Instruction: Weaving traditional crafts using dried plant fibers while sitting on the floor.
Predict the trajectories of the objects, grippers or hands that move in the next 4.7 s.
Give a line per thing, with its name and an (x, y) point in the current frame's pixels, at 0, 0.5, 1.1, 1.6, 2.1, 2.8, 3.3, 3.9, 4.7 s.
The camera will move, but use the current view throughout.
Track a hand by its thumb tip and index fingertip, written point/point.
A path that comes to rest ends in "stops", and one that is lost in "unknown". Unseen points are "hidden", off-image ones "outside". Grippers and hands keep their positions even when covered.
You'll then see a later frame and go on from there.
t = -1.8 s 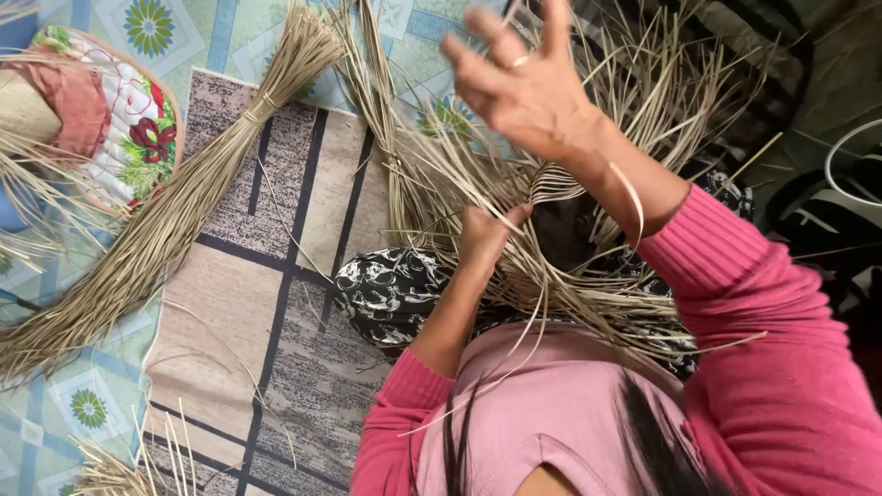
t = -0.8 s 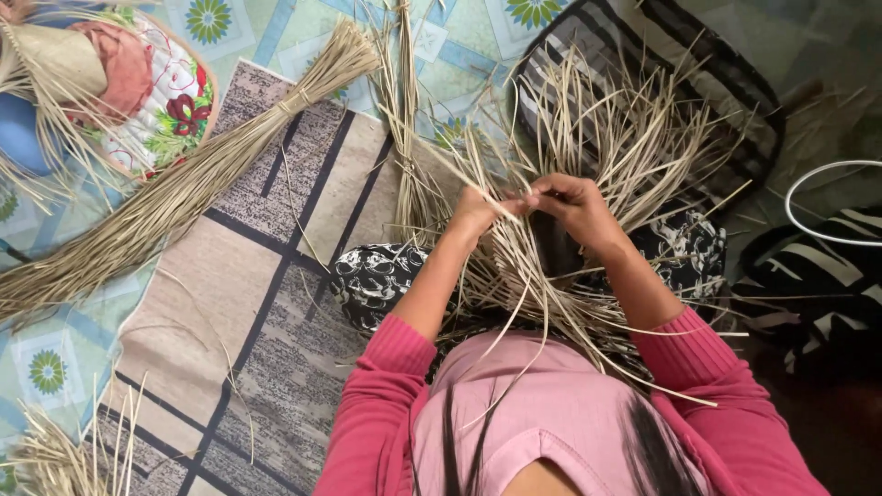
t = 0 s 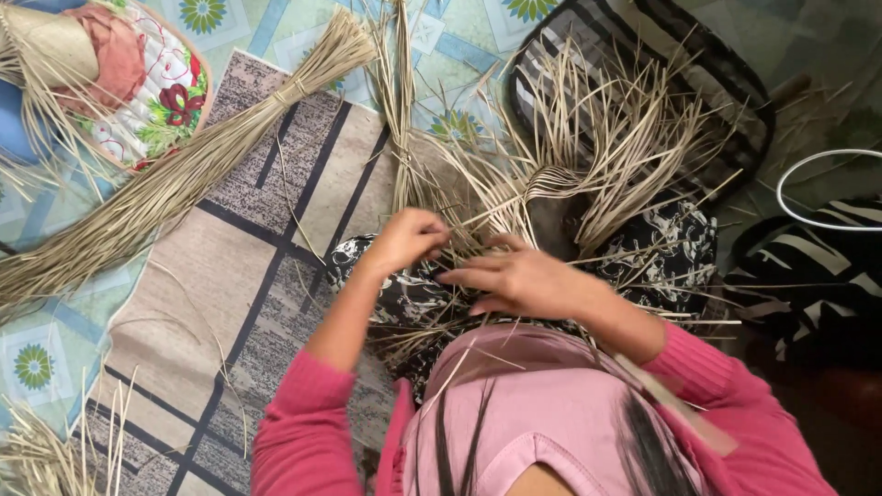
partly woven straw basket: (540, 220) (539, 224) (537, 232) (533, 232) (526, 229) (535, 237) stops
left hand: (445, 241)/(447, 241) (316, 203)/(334, 210) (498, 195)/(495, 199) (472, 210)/(478, 222) (462, 221)/(457, 217) (499, 206)/(478, 209) (506, 210)/(490, 225) (480, 219)/(481, 225) (486, 228)/(484, 225)
right hand: (471, 314)/(450, 279) (652, 246)/(644, 237) (511, 204)/(513, 195) (510, 197)/(510, 190) (604, 321)/(590, 286) (524, 200)/(527, 197) (501, 190)/(512, 191) (525, 239)/(532, 204) (537, 248)/(529, 204)

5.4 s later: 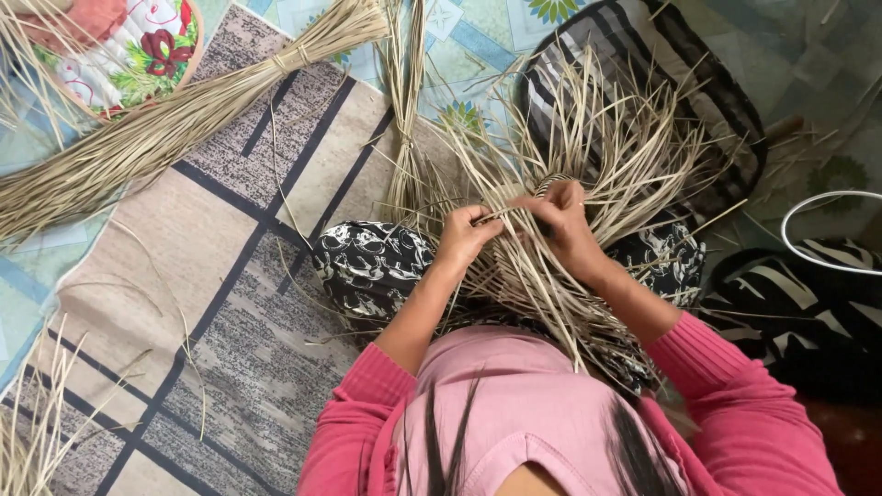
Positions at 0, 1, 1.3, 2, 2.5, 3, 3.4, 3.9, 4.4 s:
left hand: (510, 224)/(504, 226) (496, 217)/(494, 214) (487, 221)/(488, 221) (492, 219)/(494, 227) (500, 215)/(509, 221) (503, 211)/(507, 216) (525, 213)/(524, 218) (506, 216)/(501, 223) (515, 204)/(516, 215)
right hand: (513, 232)/(512, 201) (506, 232)/(510, 213) (507, 232)/(505, 221) (503, 206)/(501, 205) (511, 221)/(513, 213) (526, 230)/(516, 219) (510, 198)/(507, 188) (509, 213)/(508, 207) (500, 197)/(502, 197)

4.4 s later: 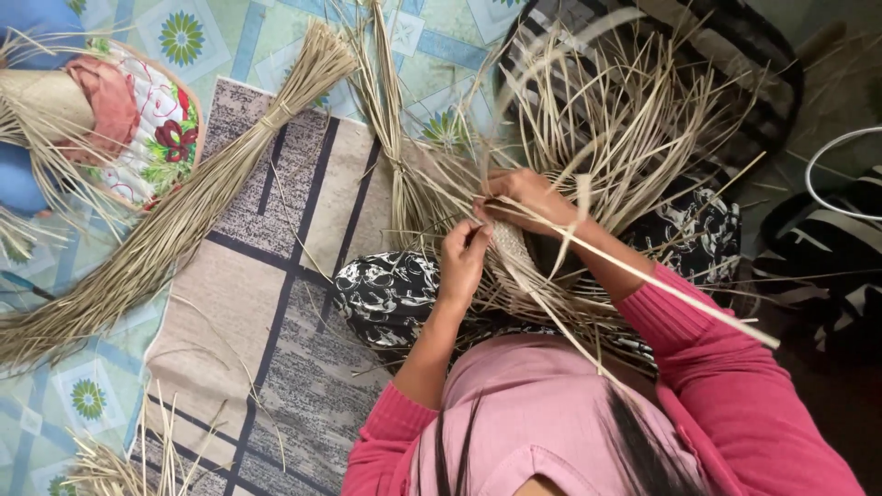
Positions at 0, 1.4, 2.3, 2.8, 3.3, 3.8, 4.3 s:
left hand: (492, 221)/(496, 232) (496, 221)/(502, 231) (515, 216)/(512, 239) (508, 217)/(514, 233) (510, 226)/(515, 227) (518, 217)/(513, 246) (521, 219)/(516, 242)
right hand: (482, 211)/(484, 210) (497, 220)/(495, 213) (506, 228)/(507, 215) (507, 216)/(507, 213) (507, 218)/(514, 215) (510, 212)/(508, 207) (504, 206)/(503, 191)

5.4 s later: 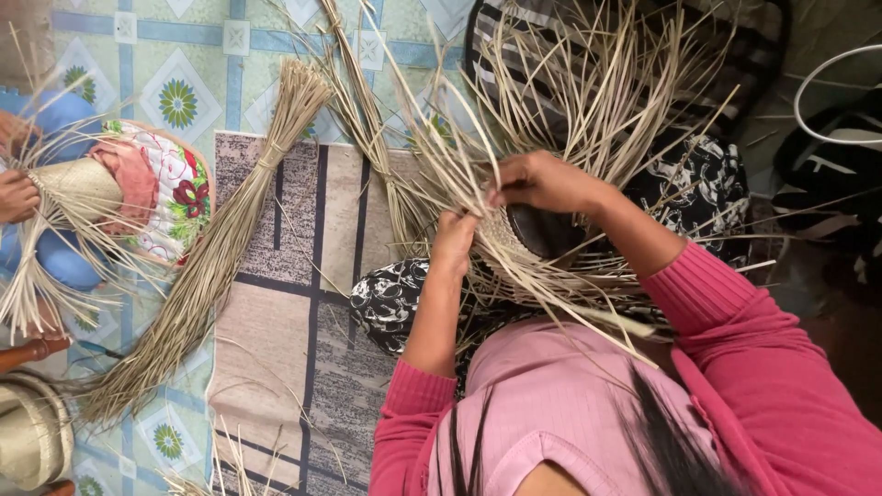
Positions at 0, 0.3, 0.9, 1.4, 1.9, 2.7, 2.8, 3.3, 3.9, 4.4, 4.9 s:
left hand: (490, 200)/(493, 203) (480, 212)/(477, 206) (488, 208)/(483, 222) (489, 203)/(481, 198) (492, 203)/(487, 194) (499, 206)/(487, 195) (501, 204)/(489, 195) (498, 196)/(497, 197) (489, 198)/(486, 207) (495, 215)/(495, 215) (506, 212)/(493, 201)
right hand: (494, 207)/(494, 203) (494, 197)/(501, 190) (487, 184)/(489, 185) (500, 185)/(500, 183) (492, 192)/(488, 190) (548, 266)/(533, 268) (548, 205)/(543, 199) (513, 184)/(513, 185) (509, 200)/(514, 200) (512, 171)/(502, 175) (521, 196)/(522, 206)

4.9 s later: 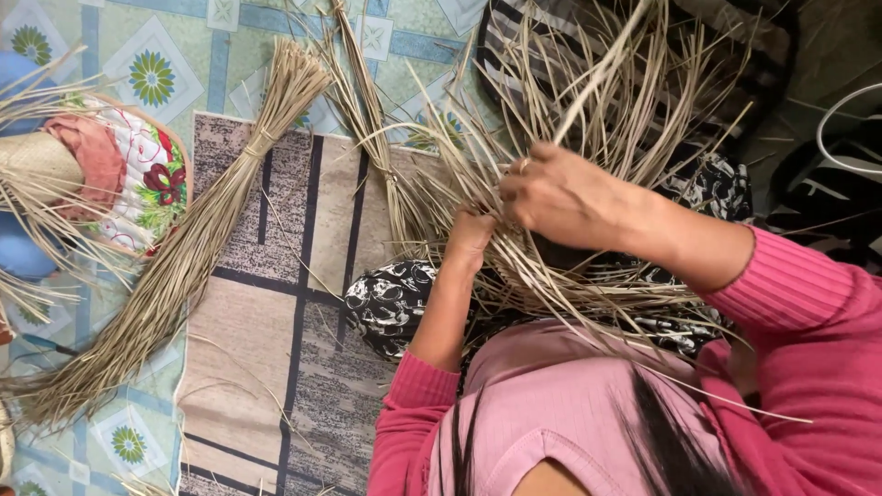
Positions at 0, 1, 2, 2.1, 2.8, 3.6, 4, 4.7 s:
partly woven straw basket: (540, 231) (540, 222) (544, 221) (547, 220) (540, 220) (536, 218) (539, 215) (530, 216)
left hand: (509, 214)/(495, 202) (510, 212)/(501, 192) (521, 221)/(514, 198) (521, 221)/(517, 197) (517, 206)/(510, 198) (506, 191)/(499, 193) (510, 193)/(497, 194) (509, 198)/(493, 198)
right hand: (532, 200)/(532, 211) (520, 208)/(518, 194) (706, 210)/(711, 196) (654, 249)/(629, 241) (520, 194)/(527, 198) (476, 247)/(481, 226) (632, 352)/(596, 323) (529, 193)/(523, 180)

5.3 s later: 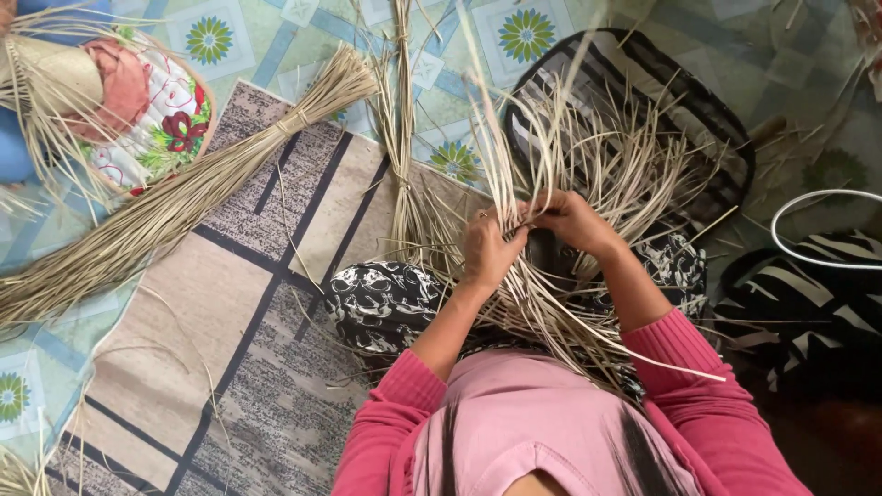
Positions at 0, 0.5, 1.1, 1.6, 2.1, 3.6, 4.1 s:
left hand: (529, 230)/(515, 216) (531, 227)/(494, 194) (511, 221)/(502, 219) (442, 256)/(447, 256) (419, 288)/(403, 246) (493, 222)/(496, 236) (497, 228)/(498, 232)
right hand: (530, 228)/(527, 224) (528, 222)/(528, 220) (472, 231)/(461, 238) (483, 283)/(464, 222) (564, 328)/(561, 281) (694, 140)/(682, 163) (522, 232)/(523, 202)

